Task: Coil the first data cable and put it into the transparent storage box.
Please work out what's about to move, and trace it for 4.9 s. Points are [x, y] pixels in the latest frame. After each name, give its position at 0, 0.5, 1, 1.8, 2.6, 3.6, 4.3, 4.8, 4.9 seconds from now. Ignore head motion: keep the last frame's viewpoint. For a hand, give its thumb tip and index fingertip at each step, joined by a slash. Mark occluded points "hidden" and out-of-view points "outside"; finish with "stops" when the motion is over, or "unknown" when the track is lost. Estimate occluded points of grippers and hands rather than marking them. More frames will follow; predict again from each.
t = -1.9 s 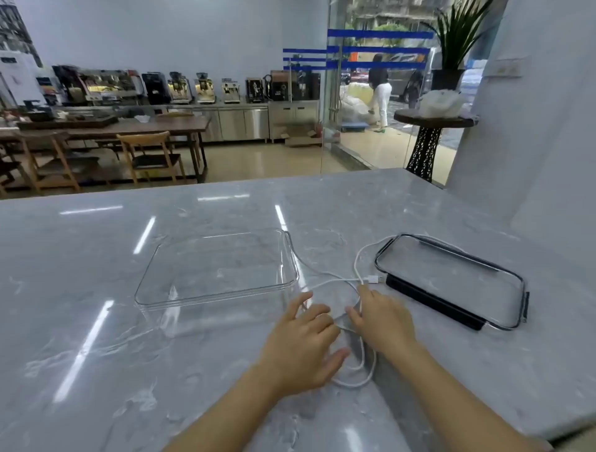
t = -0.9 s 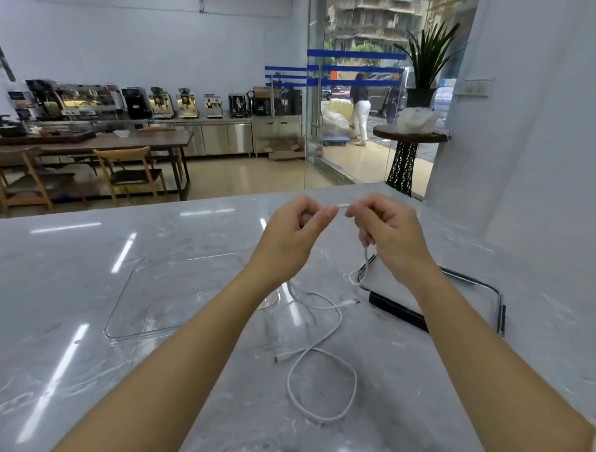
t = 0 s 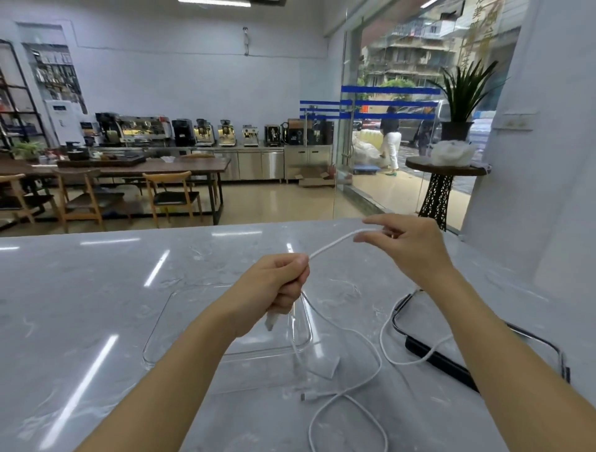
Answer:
white USB data cable: [361, 232] [309, 244] [225, 280] [217, 230] [197, 266] [177, 211] [170, 260] [206, 267] [209, 272]
left hand: [307, 256]/[295, 280] [196, 220]/[205, 238] [221, 254]/[231, 280] [156, 217]/[171, 227] [164, 228]/[181, 244] [117, 193]/[126, 202] [148, 232]/[166, 253] [192, 247]/[202, 275] [184, 246]/[198, 272]
right hand: [357, 233]/[360, 219] [329, 253]/[334, 258] [230, 272]/[223, 276] [248, 244]/[250, 246] [202, 258]/[216, 256] [249, 218]/[252, 217] [179, 311]/[199, 311] [189, 246]/[211, 240] [197, 241]/[214, 239]

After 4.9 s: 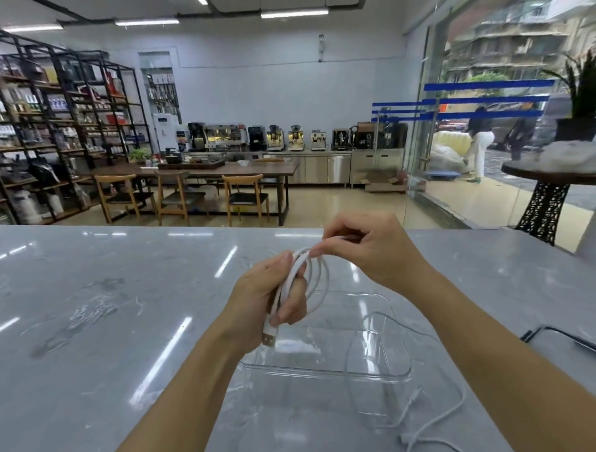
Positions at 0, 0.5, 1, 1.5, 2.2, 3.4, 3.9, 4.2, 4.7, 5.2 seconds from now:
white USB data cable: [304, 280] [295, 278] [300, 272] [303, 269] [294, 257] [286, 249] [320, 269] [319, 274] [286, 261] [309, 263]
left hand: [291, 252]/[305, 282] [274, 250]/[272, 272] [287, 222]/[310, 258] [294, 224]/[295, 256] [273, 229]/[276, 257] [265, 216]/[269, 237] [304, 236]/[306, 258] [307, 239]/[307, 261] [273, 217]/[274, 238] [293, 224]/[297, 251]
right hand: [307, 248]/[320, 246] [311, 247]/[292, 266] [300, 232]/[309, 261] [313, 236]/[310, 256] [330, 242]/[325, 239] [324, 287]/[328, 288] [327, 297]/[307, 282] [317, 300]/[312, 298] [349, 277]/[344, 286] [316, 266]/[313, 278]

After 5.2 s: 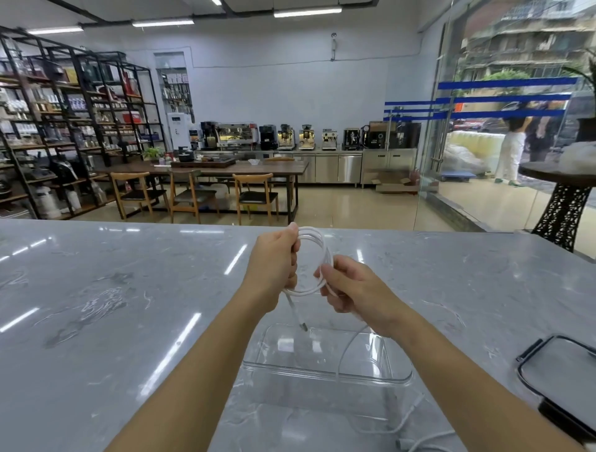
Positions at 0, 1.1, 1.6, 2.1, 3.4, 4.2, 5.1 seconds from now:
white USB data cable: [310, 263] [305, 275] [301, 273] [306, 278] [295, 280] [298, 322] [300, 319]
left hand: [294, 223]/[298, 250] [284, 262]/[297, 280] [311, 264]/[310, 268] [307, 276]/[283, 273] [289, 271]/[290, 262] [292, 299]/[284, 305] [277, 269]/[277, 280]
right hand: [317, 266]/[314, 278] [323, 271]/[325, 294] [315, 275]/[319, 298] [323, 279]/[322, 299] [322, 272]/[318, 275] [323, 303]/[313, 307] [304, 300]/[307, 299]

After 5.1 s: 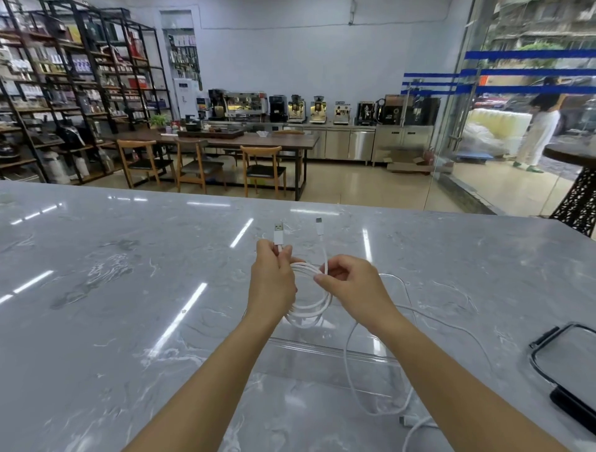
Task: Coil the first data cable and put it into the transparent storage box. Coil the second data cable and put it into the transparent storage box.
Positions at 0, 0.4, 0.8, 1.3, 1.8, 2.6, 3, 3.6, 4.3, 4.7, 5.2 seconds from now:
white USB data cable: [308, 294] [311, 291] [319, 302] [331, 313] [326, 313] [312, 295] [294, 305] [293, 324] [288, 310] stops
light grey data cable: [410, 399] [410, 399] [410, 399] [410, 399] [410, 399] [410, 399] [410, 399] [410, 399] [410, 399] [480, 429] [508, 427]
left hand: [286, 242]/[285, 253] [286, 246]/[286, 257] [308, 257]/[303, 261] [325, 277]/[318, 294] [316, 280]/[327, 286] [310, 275]/[309, 271] [297, 282]/[299, 272] [288, 288]/[285, 280] [404, 270]/[385, 275] [408, 299]/[403, 309] [447, 275]/[453, 305]
right hand: [313, 274]/[316, 274] [348, 254]/[344, 263] [311, 255]/[314, 292] [326, 295]/[325, 297] [322, 283]/[322, 287] [316, 278]/[322, 272] [311, 296]/[313, 291] [299, 303]/[306, 300] [403, 279]/[411, 286] [434, 322]/[444, 335] [474, 292]/[473, 251]

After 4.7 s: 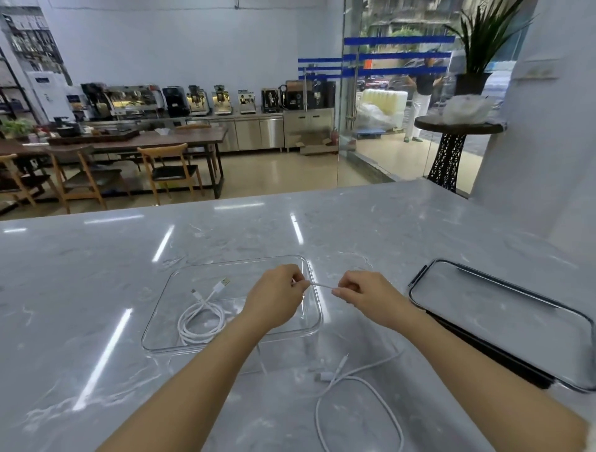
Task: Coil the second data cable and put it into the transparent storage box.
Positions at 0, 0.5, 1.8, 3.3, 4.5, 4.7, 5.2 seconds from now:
light grey data cable: [372, 365] [378, 357] [306, 246] [250, 259] [200, 227] [217, 241] [189, 281]
left hand: [306, 275]/[304, 285] [321, 248]/[327, 273] [221, 231]/[252, 221] [227, 237]/[247, 260] [152, 226]/[171, 243] [187, 227]/[202, 250] [173, 238]/[194, 248]
right hand: [331, 289]/[340, 298] [350, 256]/[345, 222] [321, 257]/[321, 217] [259, 249]/[267, 248] [264, 219]/[274, 223] [271, 226]/[286, 241] [248, 328]/[243, 325]

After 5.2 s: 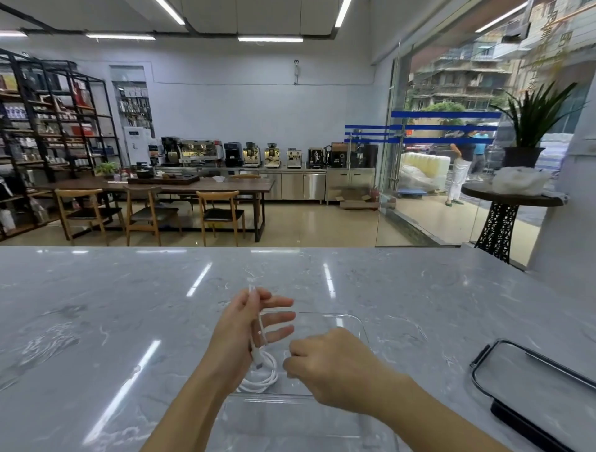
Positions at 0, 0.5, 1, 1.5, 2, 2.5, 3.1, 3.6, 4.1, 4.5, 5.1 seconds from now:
light grey data cable: [262, 328] [293, 331] [277, 333] [242, 327] [303, 361] [288, 337] [303, 341] [318, 349] [308, 333] [317, 331] [314, 337]
left hand: [257, 287]/[274, 298] [278, 316]/[273, 346] [258, 319]/[251, 343] [230, 288]/[243, 311] [313, 332]/[306, 375] [261, 306]/[248, 350] [282, 299]/[272, 345] [297, 297]/[312, 317] [292, 293]/[294, 314] [298, 301]/[304, 317] [292, 309]/[304, 323]
right hand: [310, 385]/[308, 381] [306, 332]/[321, 334] [332, 312]/[339, 320] [314, 382]/[310, 378] [304, 362]/[320, 347] [348, 361]/[345, 367] [311, 322]/[302, 326] [319, 323]/[330, 345] [342, 337]/[347, 346] [345, 319]/[339, 307] [322, 341]/[331, 328]

